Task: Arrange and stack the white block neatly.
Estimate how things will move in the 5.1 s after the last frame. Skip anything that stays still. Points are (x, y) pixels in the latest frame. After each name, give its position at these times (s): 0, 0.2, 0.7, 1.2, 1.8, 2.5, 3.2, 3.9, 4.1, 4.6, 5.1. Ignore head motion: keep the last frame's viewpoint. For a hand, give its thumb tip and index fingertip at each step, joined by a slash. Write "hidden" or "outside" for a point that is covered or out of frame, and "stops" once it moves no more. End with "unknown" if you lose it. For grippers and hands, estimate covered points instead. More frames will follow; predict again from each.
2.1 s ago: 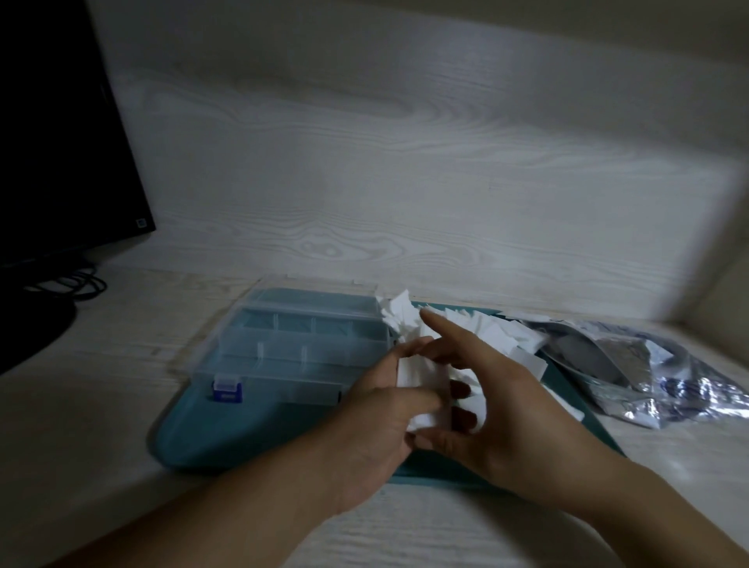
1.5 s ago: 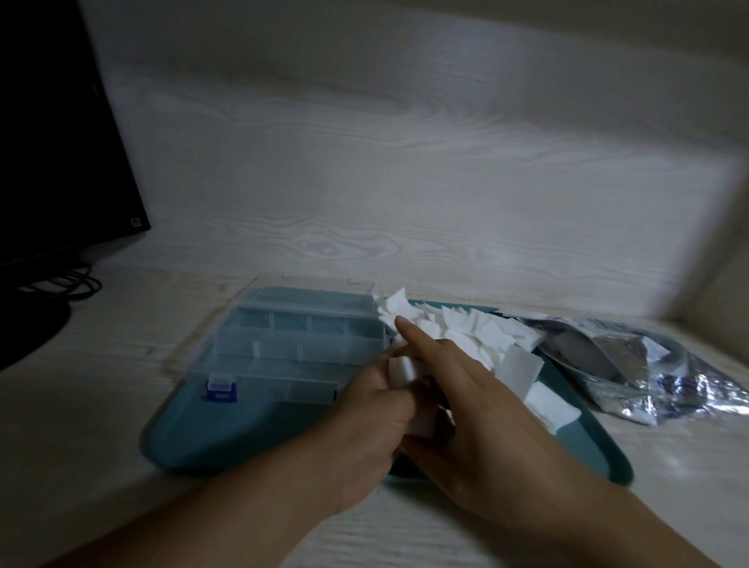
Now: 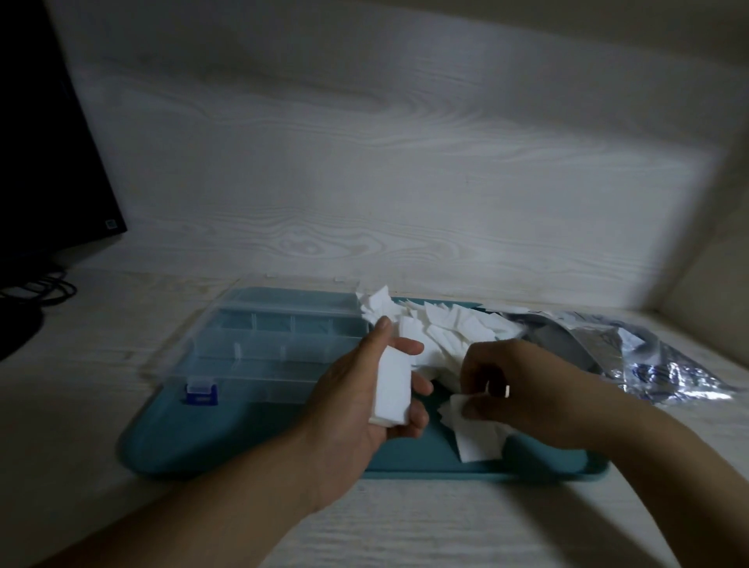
white cotton pad: (476, 429) (483, 390) (413, 390) hidden hidden hidden hidden hidden hidden hidden hidden
left hand: (398, 326)/(429, 351) (403, 338)/(431, 349) (405, 340)/(436, 349) (395, 333)/(424, 331) (400, 340)/(429, 331) (397, 341)/(430, 349) (397, 341)/(432, 348) (399, 342)/(430, 346) (393, 340)/(423, 349) (381, 335)/(416, 346) (378, 336)/(412, 344)
right hand: (459, 407)/(466, 395) (474, 366)/(475, 362) (420, 360)/(421, 361) (395, 418)/(410, 358) (423, 353)/(429, 328) (471, 338)/(468, 324) (484, 317)/(472, 318) (489, 308)/(485, 305) (428, 409)/(423, 392) (436, 367)/(437, 319) (467, 336)/(454, 331)

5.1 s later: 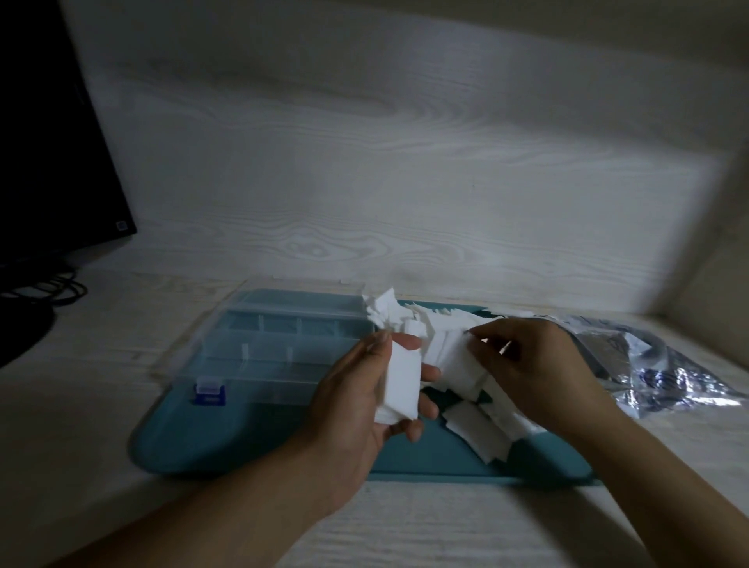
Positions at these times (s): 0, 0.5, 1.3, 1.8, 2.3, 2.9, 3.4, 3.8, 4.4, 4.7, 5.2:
stack of white cotton pads: (399, 383) (406, 387) (411, 387) (407, 389) (408, 387) (402, 382) (403, 388) (398, 383) (414, 400) (410, 391) (408, 388)
white cotton pad: (461, 362) (470, 345) (416, 383) hidden hidden hidden hidden hidden hidden hidden hidden
white cotton pad: hidden hidden hidden hidden hidden hidden hidden (456, 353) (424, 399) hidden hidden
white cotton pad: hidden hidden hidden hidden hidden hidden (478, 432) (478, 432) (478, 432) (478, 432) (492, 440)
left hand: (385, 339)/(418, 348) (399, 342)/(426, 348) (398, 345)/(419, 331) (408, 354)/(426, 330) (418, 354)/(438, 331) (435, 387)/(446, 337) (414, 343)/(432, 353) (388, 331)/(419, 348) (421, 352)/(446, 354) (418, 355)/(443, 349) (412, 346)/(440, 350)
right hand: (474, 340)/(460, 334) (476, 329)/(481, 329) (409, 428)/(414, 353) (402, 427)/(405, 336) (400, 432)/(405, 307) (388, 433)/(394, 310) (475, 330)/(467, 312) (453, 347)/(457, 325) (423, 365)/(425, 351) (472, 334)/(460, 332) (463, 423)/(443, 405)

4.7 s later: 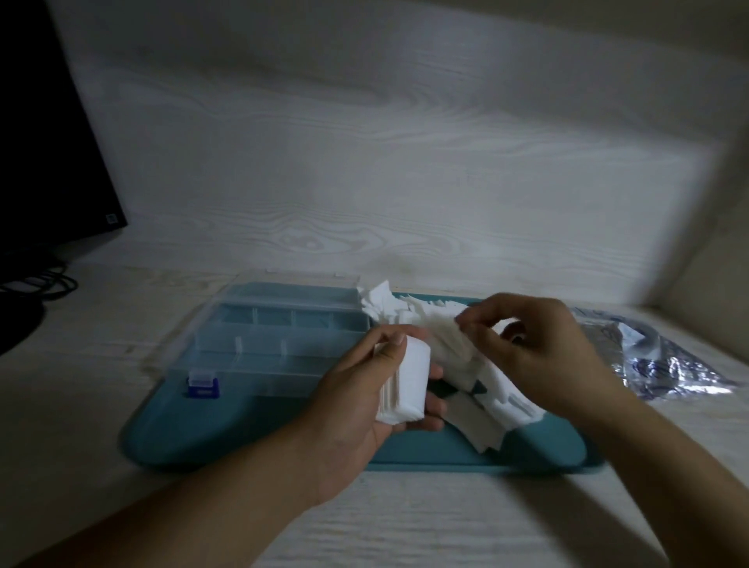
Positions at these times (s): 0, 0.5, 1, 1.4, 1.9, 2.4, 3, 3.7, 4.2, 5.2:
white cotton pad: (473, 420) (485, 429) (479, 398) (474, 361) (420, 386) hidden hidden hidden hidden hidden
white cotton pad: hidden hidden (478, 438) (478, 438) (478, 438) (478, 438) (478, 432) (464, 367) (416, 386) hidden
left hand: (411, 345)/(436, 339) (405, 337)/(434, 340) (404, 343)/(431, 339) (407, 342)/(433, 342) (409, 344)/(435, 330) (406, 342)/(424, 322) (409, 348)/(427, 341) (411, 349)/(430, 347) (408, 349)/(427, 332) (421, 349)/(428, 322)
right hand: (466, 324)/(454, 322) (457, 413)/(437, 395) (470, 356)/(454, 351) (474, 320)/(468, 336) (448, 332)/(435, 326) (409, 415)/(417, 366) (472, 429)/(443, 392) (482, 339)/(462, 343) (448, 358)/(429, 331) (414, 429)/(409, 291)

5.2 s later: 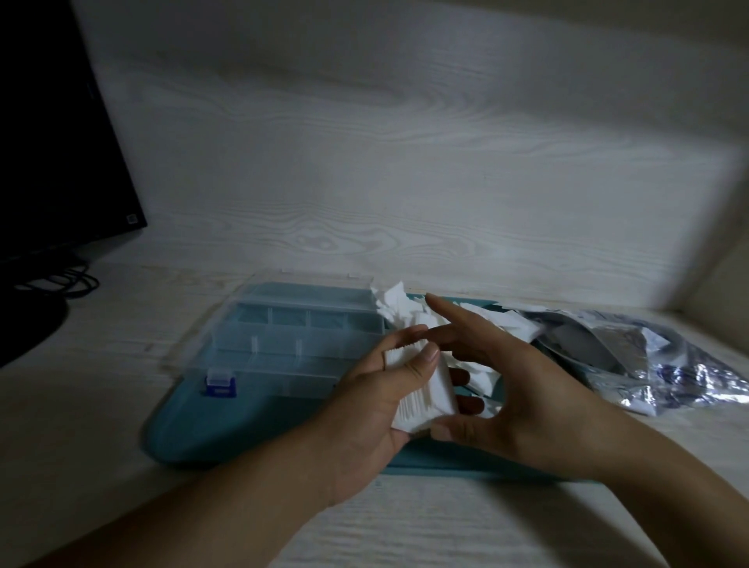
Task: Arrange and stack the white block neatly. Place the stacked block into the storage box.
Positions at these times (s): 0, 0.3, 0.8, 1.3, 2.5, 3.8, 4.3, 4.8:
stack of white cotton pads: (423, 389) (422, 390) (421, 388) (416, 388) (437, 366) (246, 326) (247, 330) (238, 336)
left hand: (439, 352)/(445, 325) (434, 349)/(446, 328) (455, 387)/(454, 335) (438, 414)/(461, 349) (466, 386)/(464, 346) (213, 318)/(238, 302) (209, 319)/(240, 300) (211, 326)/(247, 313)
right hand: (432, 433)/(427, 293) (428, 431)/(422, 294) (419, 437)/(415, 297) (394, 442)/(399, 310) (443, 366)/(433, 322) (251, 310)/(268, 312) (279, 300)/(282, 314) (260, 298)/(247, 318)

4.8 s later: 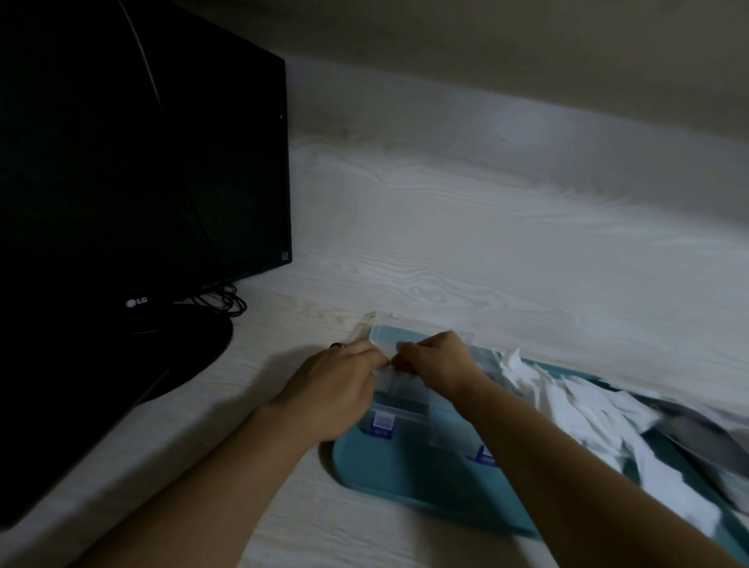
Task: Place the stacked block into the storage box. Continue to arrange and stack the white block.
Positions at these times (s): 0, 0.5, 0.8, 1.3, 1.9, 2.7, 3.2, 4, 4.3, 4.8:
loose heap of white cotton pads: (585, 416) (585, 416) (585, 416) (585, 416) (588, 416) (586, 416) (568, 419) (592, 424) (616, 413) (592, 415)
left hand: (368, 366)/(391, 358) (368, 366)/(388, 346) (384, 354)/(389, 343) (530, 387)/(528, 370) (576, 421)/(566, 423) (595, 522)/(575, 505) (577, 452)/(578, 459) (545, 414)/(547, 403) (549, 414)/(550, 375) (556, 455)/(555, 423)
right hand: (400, 345)/(393, 363) (430, 326)/(414, 349) (514, 307)/(486, 329) (641, 402)/(627, 384) (602, 437)/(584, 405) (588, 423)/(588, 369) (592, 415)/(582, 412) (619, 410)/(650, 439) (644, 379)/(635, 388) (594, 409)/(607, 363)

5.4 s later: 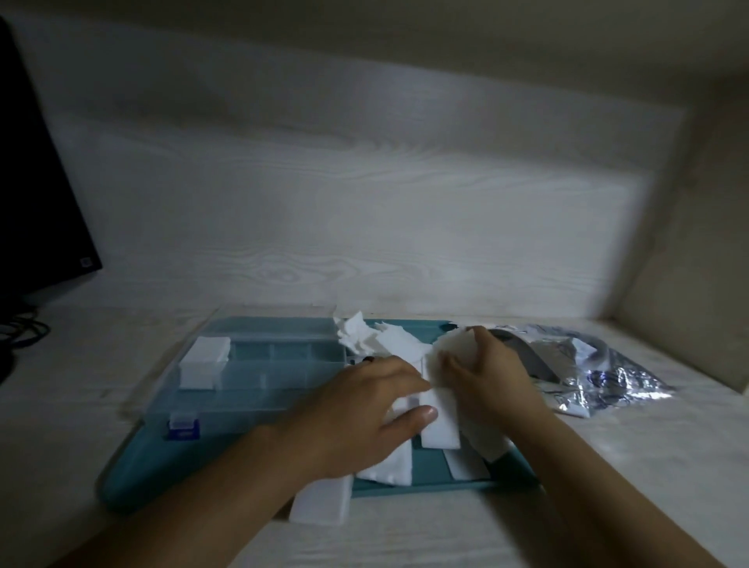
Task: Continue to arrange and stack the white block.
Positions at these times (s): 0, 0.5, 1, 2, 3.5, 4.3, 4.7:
thin stack of white cotton pads: (322, 500) (337, 489) (313, 380) (294, 395) (334, 402) (333, 412) (331, 413)
loose heap of white cotton pads: (439, 369) (437, 370) (414, 386) stops
left hand: (438, 406)/(438, 378) (368, 496)/(376, 434) (316, 363)/(317, 378) (280, 345)/(328, 356) (310, 367)/(348, 362) (310, 367)/(355, 372) (309, 369)/(360, 367)
right hand: (442, 351)/(457, 336) (469, 316)/(470, 303) (441, 372)/(451, 383) (353, 419)/(331, 372) (313, 455)/(326, 334) (314, 469)/(313, 338) (311, 469)/(309, 342)

